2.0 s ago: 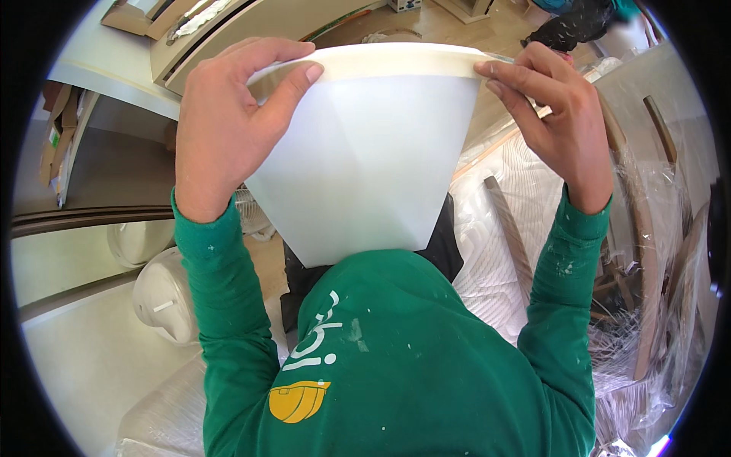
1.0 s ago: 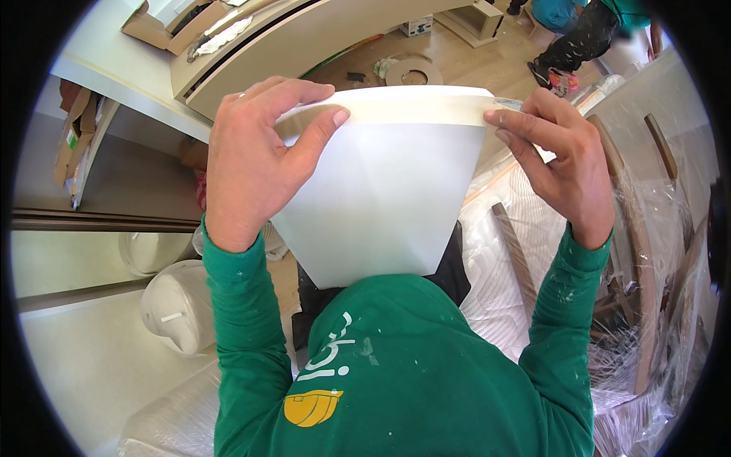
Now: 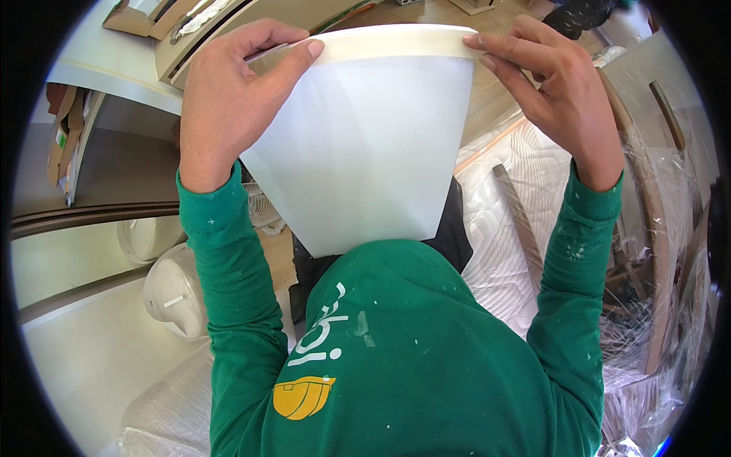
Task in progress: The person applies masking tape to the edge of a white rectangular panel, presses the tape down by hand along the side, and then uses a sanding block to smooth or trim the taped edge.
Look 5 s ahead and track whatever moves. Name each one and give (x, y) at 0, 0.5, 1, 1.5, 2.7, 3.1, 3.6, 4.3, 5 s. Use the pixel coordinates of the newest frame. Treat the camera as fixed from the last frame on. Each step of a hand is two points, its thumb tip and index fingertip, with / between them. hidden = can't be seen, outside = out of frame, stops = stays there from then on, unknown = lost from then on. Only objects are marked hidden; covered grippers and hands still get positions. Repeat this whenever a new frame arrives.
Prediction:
white rectangular panel: (364, 141) (364, 140) (364, 140) (365, 140) (370, 138) (374, 136) (375, 133) (375, 130) (381, 127)
left hand: (313, 48)/(298, 44) (315, 47)/(298, 44) (316, 50)/(299, 44) (321, 54)/(300, 43) (352, 41)/(298, 49) (367, 41)/(306, 43) (383, 40)/(331, 27) (399, 47)/(356, 24) (406, 43)/(380, 23)
right hand: (493, 64)/(472, 41) (493, 63)/(474, 40) (491, 62)/(472, 39) (493, 62)/(474, 39) (497, 62)/(472, 35) (499, 63)/(476, 35) (499, 62)/(478, 35) (497, 59)/(488, 44) (498, 60)/(490, 46)

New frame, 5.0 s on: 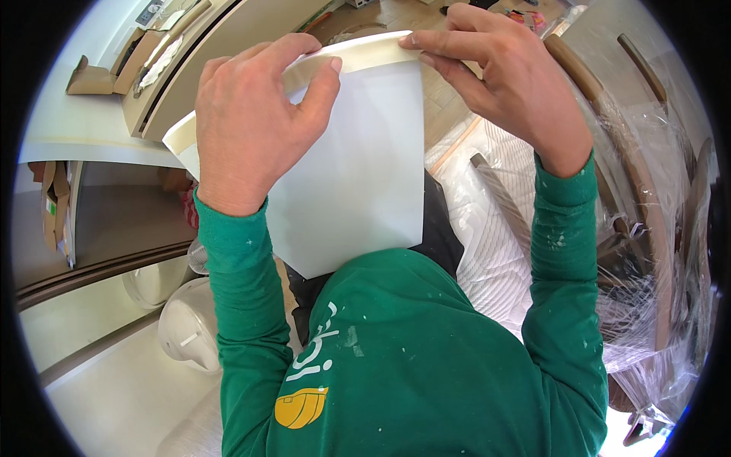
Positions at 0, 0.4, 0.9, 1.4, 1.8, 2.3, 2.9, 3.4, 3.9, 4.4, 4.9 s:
left hand: (335, 65)/(307, 49) (349, 57)/(305, 65) (356, 49)/(303, 62) (347, 53)/(301, 70) (359, 63)/(305, 61) (371, 55)/(321, 51) (365, 58)/(310, 58) (362, 59)/(311, 62) (363, 60)/(310, 64) (362, 64)/(304, 67) (376, 75)/(319, 63)
right hand: (436, 56)/(426, 43) (433, 56)/(422, 44) (431, 58)/(418, 43) (431, 59)/(418, 45) (433, 59)/(420, 44) (435, 59)/(424, 43) (431, 58)/(441, 32) (426, 62)/(443, 37) (428, 59)/(445, 35) (426, 60)/(448, 36) (433, 57)/(428, 26)

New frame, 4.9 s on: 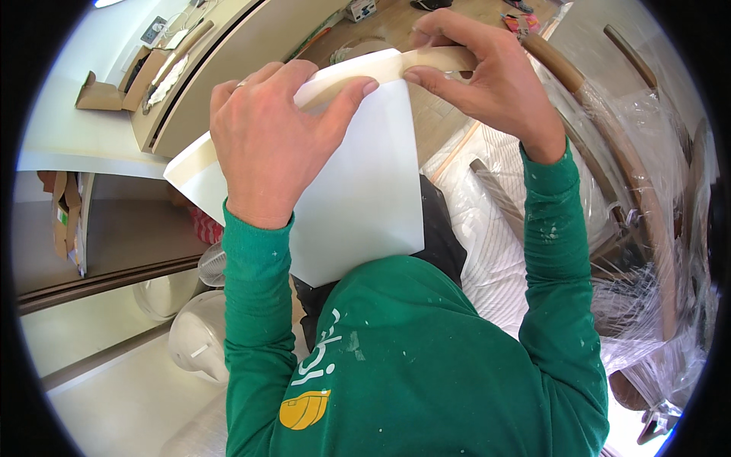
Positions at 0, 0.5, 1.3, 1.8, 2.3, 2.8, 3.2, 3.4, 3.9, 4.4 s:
white rectangular panel: (331, 171) (339, 182) (327, 194) (308, 199) (300, 198) (315, 200) (312, 203) (310, 204) (306, 205) (288, 216)
roll of masking tape: (443, 62) (449, 69) (465, 77) (456, 74) (450, 72) (464, 84) (467, 87) (461, 85) (445, 78) (428, 87)
left hand: (364, 88)/(311, 79) (375, 90)/(327, 75) (427, 80)/(380, 68) (242, 140)/(223, 125) (198, 160)/(185, 136) (358, 100)/(337, 80) (417, 96)/(387, 84) (409, 97)/(379, 88) (386, 95)/(360, 94) (348, 117)/(328, 100)
right hand: (415, 66)/(408, 38) (424, 81)/(410, 52) (447, 94)/(433, 53) (442, 94)/(422, 52) (435, 97)/(416, 54) (444, 109)/(427, 62) (453, 118)/(434, 66) (447, 113)/(428, 65) (429, 108)/(402, 59) (411, 115)/(376, 69)

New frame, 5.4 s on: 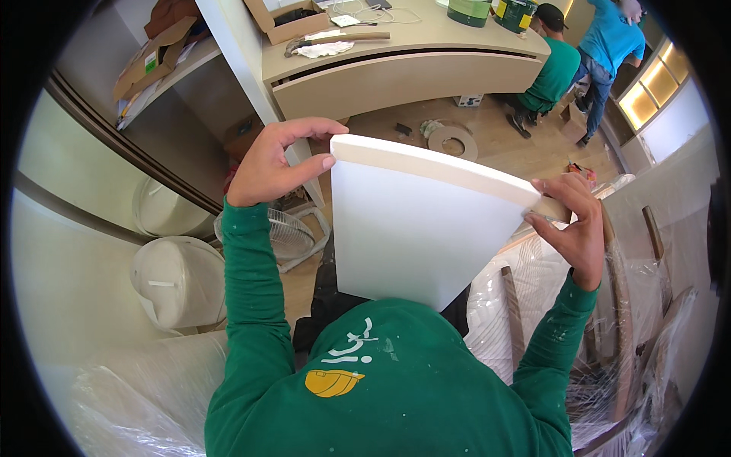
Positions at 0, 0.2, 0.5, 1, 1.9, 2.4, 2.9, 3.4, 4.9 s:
white rectangular panel: (413, 226) (413, 227) (420, 227) (455, 227) (454, 229) (453, 229) (451, 229) (457, 231) (429, 235)
left hand: (328, 161)/(341, 135) (328, 159)/(341, 132) (334, 161)/(344, 131) (452, 169)/(448, 132) (521, 191)/(504, 176) (524, 198)/(507, 184) (526, 201)/(511, 186) (527, 201)/(510, 187) (506, 200)/(500, 183)
right hand: (535, 221)/(540, 185) (534, 223)/(539, 185) (536, 225)/(543, 190) (524, 219)/(531, 187) (539, 220)/(545, 182) (534, 224)/(548, 182) (548, 220)/(576, 177) (603, 448)/(627, 438) (467, 267)/(469, 238)

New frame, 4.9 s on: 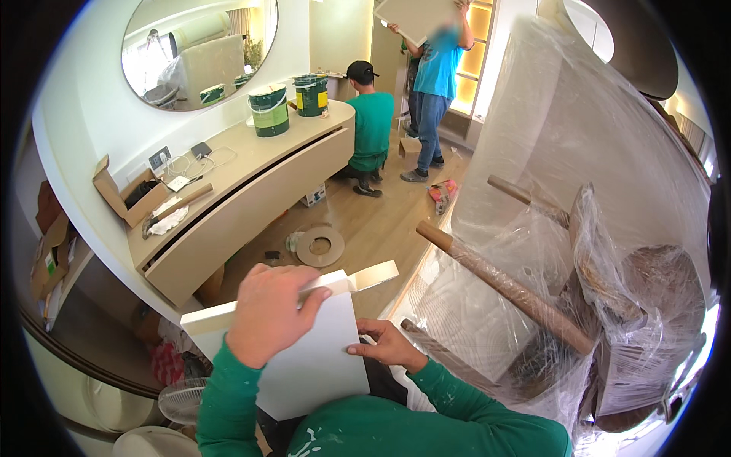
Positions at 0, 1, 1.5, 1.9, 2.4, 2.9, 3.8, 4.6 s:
white rectangular panel: (292, 348) (290, 344) (289, 341) (293, 338) (292, 333) (293, 329) (287, 278) (166, 251)
roll of masking tape: (375, 275) (372, 261) (364, 256) (363, 252) (353, 246) (358, 245) (313, 192) (171, 119)
left hand: (321, 293)/(311, 282) (217, 355)/(234, 341) (219, 345)/(241, 334) (222, 340)/(244, 331) (227, 332)/(247, 326) (234, 334)/(253, 329) (235, 280)/(253, 278) (122, 298)/(136, 289)
right hand: (349, 351)/(338, 328) (348, 341)/(339, 319) (345, 336)/(336, 312) (346, 350)/(337, 322) (343, 348)/(335, 320) (349, 332)/(342, 315) (342, 254)/(344, 255) (216, 186)/(224, 199)

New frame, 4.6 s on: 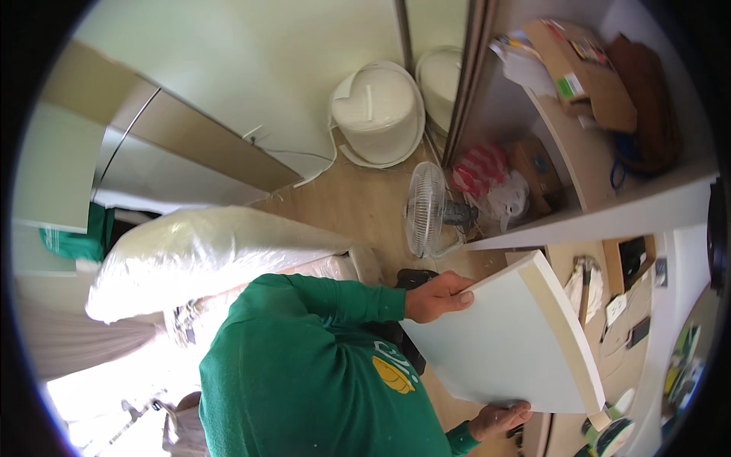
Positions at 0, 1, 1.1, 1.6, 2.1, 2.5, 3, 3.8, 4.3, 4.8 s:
white rectangular panel: (508, 340) (525, 294) (535, 322) (508, 407) (504, 446) outside (483, 456) outside outside outside
roll of masking tape: (601, 420) (605, 345) (595, 379) outside outside outside outside outside outside outside
left hand: (470, 299)/(487, 300) (435, 198)/(459, 196) (473, 214)/(495, 216) (536, 343)/(531, 358) (573, 408)/(554, 413) outside outside outside outside outside
right hand: (526, 409)/(528, 394) (549, 371)/(547, 355) (547, 387)/(547, 372) (486, 454)/(485, 441) outside outside (430, 420)/(425, 414) (325, 450)/(337, 449) (313, 448)/(325, 444) (310, 447)/(317, 446)

